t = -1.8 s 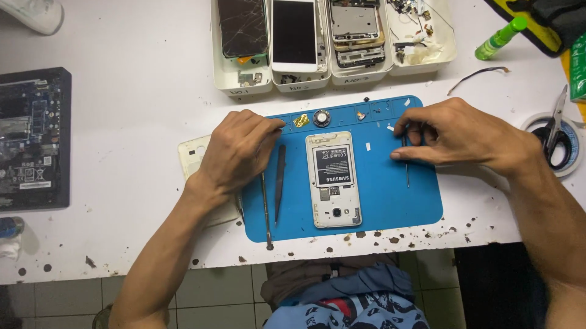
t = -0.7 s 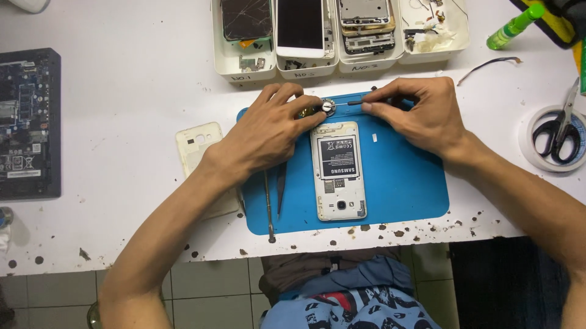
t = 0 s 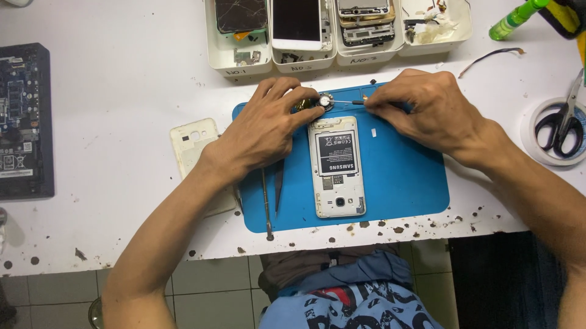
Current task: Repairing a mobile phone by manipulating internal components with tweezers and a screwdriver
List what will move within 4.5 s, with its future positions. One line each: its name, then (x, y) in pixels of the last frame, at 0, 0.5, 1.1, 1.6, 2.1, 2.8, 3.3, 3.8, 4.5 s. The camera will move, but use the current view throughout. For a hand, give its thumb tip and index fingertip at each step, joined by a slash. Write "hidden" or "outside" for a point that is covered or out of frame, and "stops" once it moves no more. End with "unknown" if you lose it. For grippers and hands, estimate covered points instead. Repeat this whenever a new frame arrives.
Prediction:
small black precision screwdriver: (363, 102) (395, 117) (385, 103) (371, 111) (371, 108) (368, 114) (368, 113) (369, 109) (368, 108)
left hand: (283, 115)/(322, 114) (301, 127)/(325, 100) (318, 167)/(319, 131) (316, 185)/(320, 123) (319, 185)/(320, 123) (307, 126)/(317, 99) (313, 156)/(318, 138) stops
right hand: (373, 105)/(368, 105) (391, 122)/(383, 121) (375, 104)/(375, 97) (368, 108)/(371, 96) (368, 109)/(371, 97) (354, 122)/(362, 112) (355, 125)/(357, 107) (362, 119)/(361, 102) (362, 122)/(375, 99)

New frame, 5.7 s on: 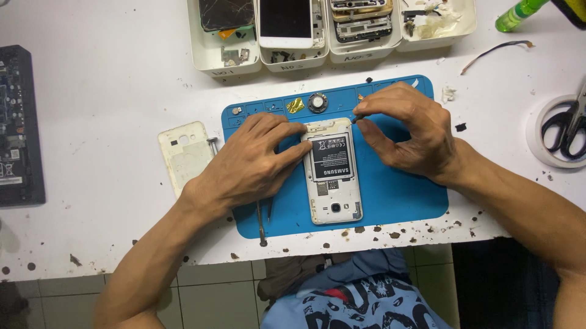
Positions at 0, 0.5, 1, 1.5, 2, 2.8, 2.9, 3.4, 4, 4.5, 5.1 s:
left hand: (305, 160)/(310, 143) (302, 161)/(310, 143) (295, 158)/(312, 145) (296, 158)/(313, 145) (293, 160)/(313, 147) (290, 157)/(313, 145) stops
right hand: (358, 126)/(366, 110) (354, 123)/(362, 111) (356, 120)/(356, 111) (357, 122)/(354, 115) stops

